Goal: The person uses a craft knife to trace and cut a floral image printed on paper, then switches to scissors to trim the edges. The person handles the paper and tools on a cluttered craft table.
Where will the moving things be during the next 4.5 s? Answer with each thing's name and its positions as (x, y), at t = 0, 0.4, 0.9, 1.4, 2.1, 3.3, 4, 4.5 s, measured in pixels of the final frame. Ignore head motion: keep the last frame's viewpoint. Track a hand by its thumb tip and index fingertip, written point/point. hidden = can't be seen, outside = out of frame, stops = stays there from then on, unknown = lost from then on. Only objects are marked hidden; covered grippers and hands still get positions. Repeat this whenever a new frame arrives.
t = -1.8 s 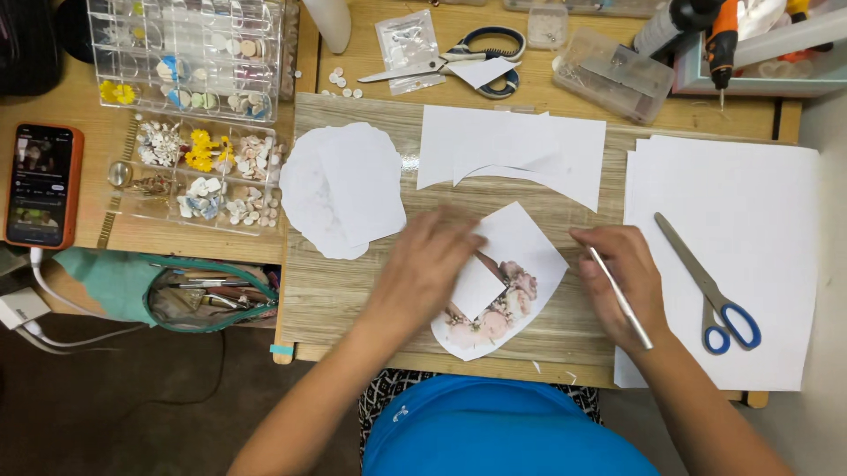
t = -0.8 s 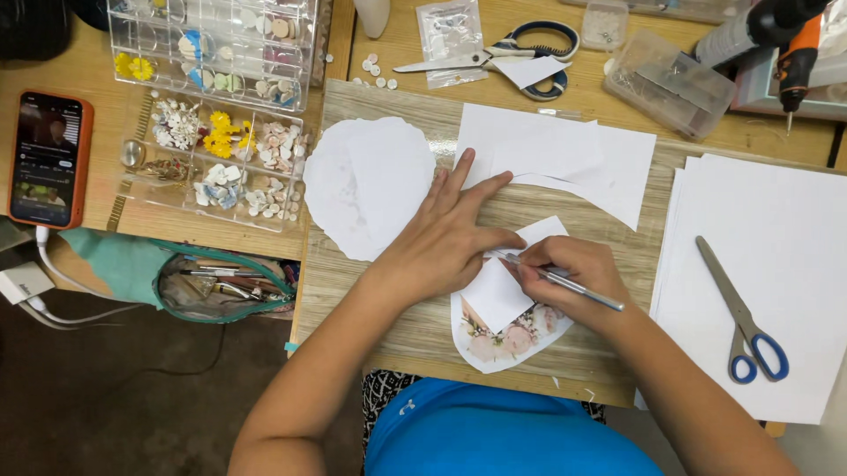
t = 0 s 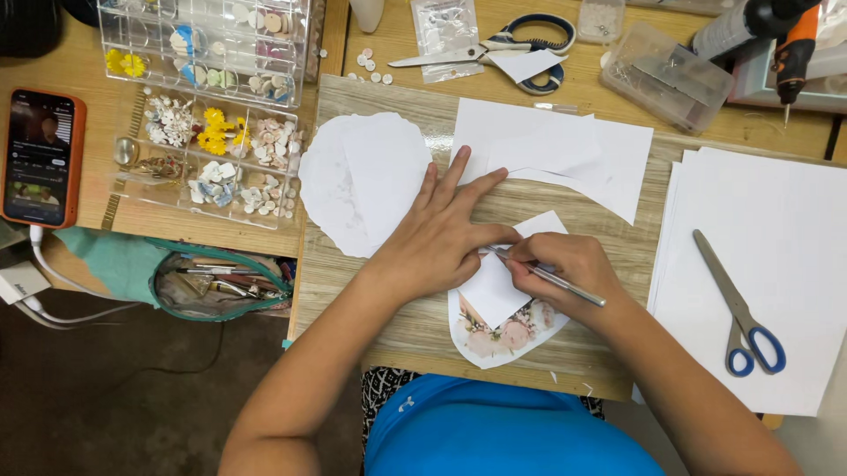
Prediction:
floral printed paper cutout: (508, 297) (508, 298) (508, 297) (505, 298) (507, 298) (519, 309) (523, 315) (524, 320)
silver craft knife: (552, 278) (552, 283) (553, 279) (555, 283) (591, 297) (613, 340) (609, 368) (612, 395)
left hand: (471, 254)/(515, 237) (472, 254)/(516, 237) (474, 253)/(518, 235) (473, 253)/(517, 236) (471, 252)/(518, 237) (541, 314)/(578, 266) stops
right hand: (504, 265)/(514, 263) (504, 268)/(518, 268) (508, 265)/(517, 263) (511, 270)/(520, 272) (547, 284)/(555, 281) (579, 310)/(587, 316) (586, 327)/(589, 338) (590, 349)/(594, 363)

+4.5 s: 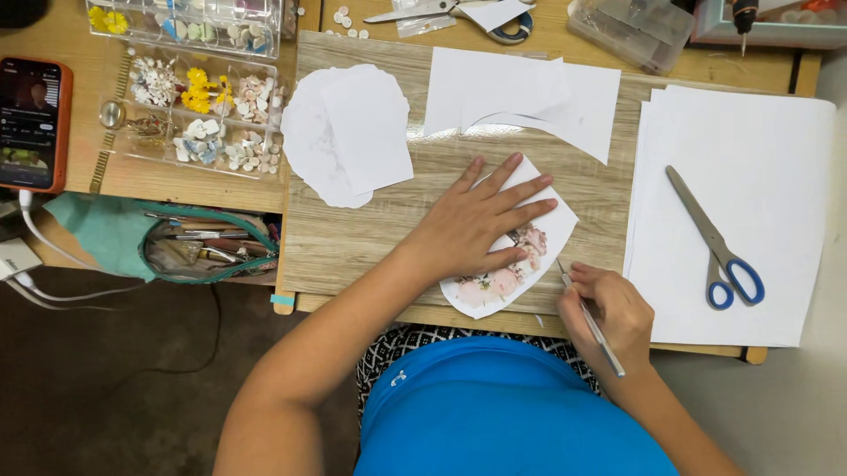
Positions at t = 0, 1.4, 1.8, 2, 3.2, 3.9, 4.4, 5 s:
floral printed paper cutout: (503, 257) (487, 236) (506, 233) (501, 245) (503, 240) (517, 231) (513, 251) (532, 240)
silver craft knife: (592, 321) (580, 122) (640, 77) (665, 41) (628, 104) (667, 177) stops
white curved paper offcut: hidden (547, 194) (545, 190) (538, 192) (518, 94) stops
left hand: (527, 257)/(553, 204) (509, 302)/(532, 252) (537, 247)/(547, 178) (532, 198)/(535, 150) (482, 256)/(489, 245) (481, 239)/(484, 197) (512, 205)/(512, 163) (509, 247)/(490, 239)
right hand: (569, 282)/(574, 295) (567, 219)/(577, 202) (585, 207)/(581, 208) (572, 218)/(568, 209) (591, 212)/(576, 200) (582, 212)/(575, 203) (497, 328)/(501, 276) (553, 296)/(583, 241)

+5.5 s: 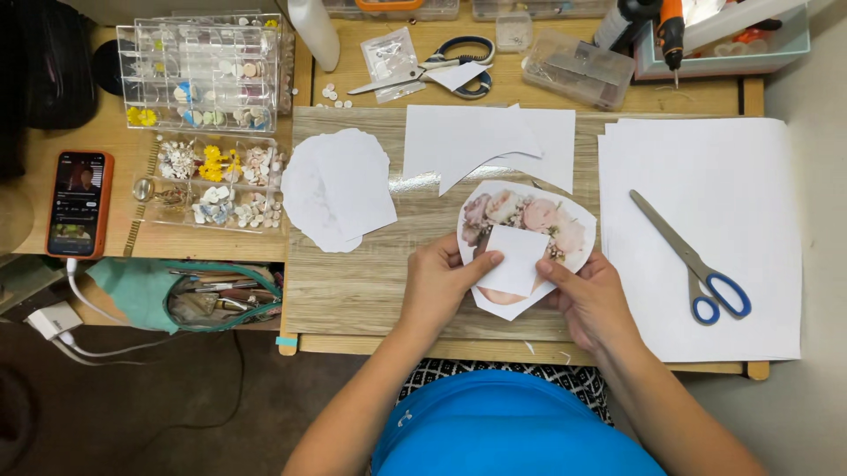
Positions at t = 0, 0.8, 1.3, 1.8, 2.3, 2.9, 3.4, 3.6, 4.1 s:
floral printed paper cutout: (523, 246) (522, 243) (529, 241) (661, 257) (659, 241) (485, 209) (477, 217) (476, 219) (482, 223)
blue-handled scissors: (695, 263) (695, 263) (695, 263) (695, 276) (706, 287) (583, 254) (556, 246) stops
left hand: (498, 256)/(483, 258) (505, 258)/(493, 268) (524, 250)/(510, 258) (635, 266)/(616, 273) (622, 245)/(607, 254) (476, 226)/(470, 210) (469, 234)/(469, 224) (470, 236)/(469, 227) (476, 239)/(477, 228)
right hand: (535, 255)/(548, 240) (521, 251)/(529, 239) (641, 271)/(647, 254) (709, 310)/(720, 288) (724, 324)/(728, 309) (610, 319)/(548, 278) (567, 311)/(528, 274) (565, 308)/(528, 277) (555, 307)/(532, 285)

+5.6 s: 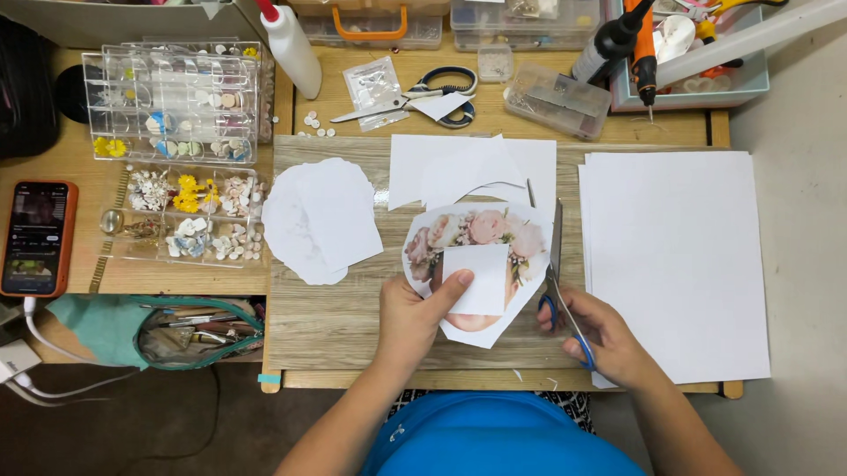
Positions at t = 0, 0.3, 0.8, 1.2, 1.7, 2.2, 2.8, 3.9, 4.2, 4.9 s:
floral printed paper cutout: (475, 270) (480, 273) (480, 272) (473, 271) (476, 276) (480, 276) (474, 275) (479, 279) (467, 280) (469, 290)
blue-handled scissors: (553, 280) (557, 282) (557, 277) (554, 288) (553, 283) (553, 280) (551, 284) (555, 281) (551, 293) (548, 298)
left hand: (467, 276)/(467, 269) (469, 277)/(470, 268) (471, 276)/(472, 262) (466, 274)/(449, 289) (475, 280)/(461, 297) (481, 272)/(471, 286) (468, 279)/(451, 294) (479, 282)/(466, 293) (456, 290)/(439, 301) (457, 301)/(441, 311)
right hand: (566, 343)/(541, 318) (571, 342)/(540, 316) (564, 337)/(539, 312) (579, 344)/(563, 333) (575, 347)/(546, 325) (557, 337)/(538, 313) (569, 341)/(557, 329) (562, 336)/(552, 321) (569, 344)/(565, 336) (577, 354)/(567, 339)

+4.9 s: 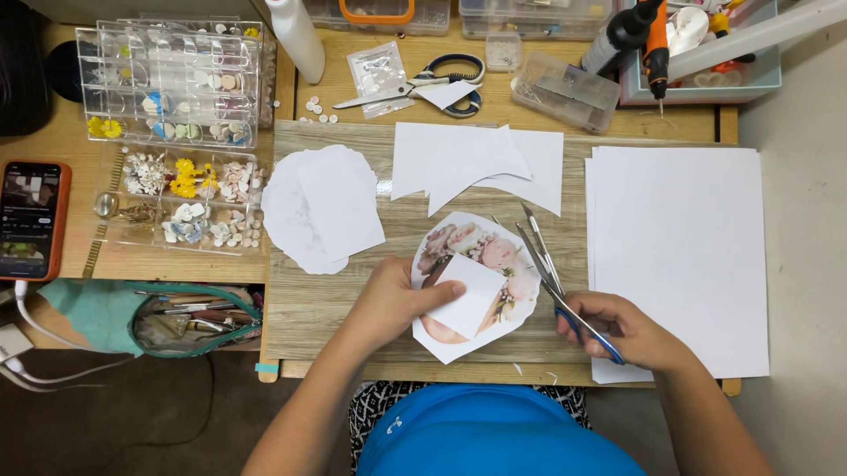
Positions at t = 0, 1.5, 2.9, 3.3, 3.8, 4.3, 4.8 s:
floral printed paper cutout: (474, 283) (476, 299) (479, 299) (480, 299) (494, 288) (483, 291) (478, 306)
blue-handled scissors: (552, 292) (549, 302) (548, 294) (548, 292) (554, 273) (553, 284) (554, 298)
left hand: (461, 294)/(444, 304) (458, 307)/(432, 317) (462, 309)/(437, 319) (461, 307)/(437, 319) (484, 300)/(462, 313) (472, 301)/(448, 311) (467, 315)/(432, 318)
right hand: (580, 349)/(569, 335) (591, 354)/(568, 342) (583, 349)/(571, 338) (580, 344)/(569, 335) (570, 335)/(557, 318) (574, 337)/(568, 329) (599, 343)/(576, 340)

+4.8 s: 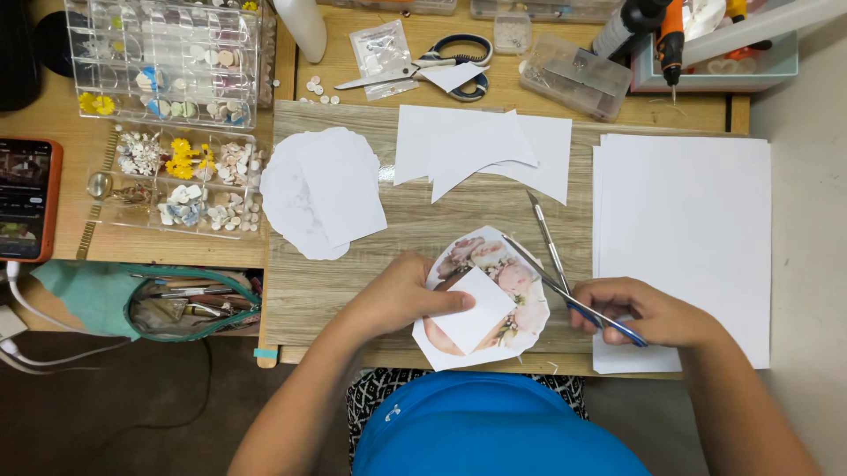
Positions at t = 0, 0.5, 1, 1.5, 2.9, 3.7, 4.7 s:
floral printed paper cutout: (482, 296) (471, 317) (469, 314) (479, 305) stops
blue-handled scissors: (559, 290) (554, 317) (554, 315) (557, 303) (556, 293) stops
left hand: (471, 305)/(435, 307) (464, 324)/(437, 322) (460, 320)/(437, 316) (467, 311)/(444, 312) (469, 308)/(440, 311) (473, 315)/(441, 318) (467, 311)/(446, 314)
right hand: (604, 335)/(579, 332) (609, 360)/(590, 351) (608, 357)/(589, 348) (612, 348)/(572, 342) (595, 342)/(580, 337) (592, 342)/(567, 330) (577, 339)/(575, 333)

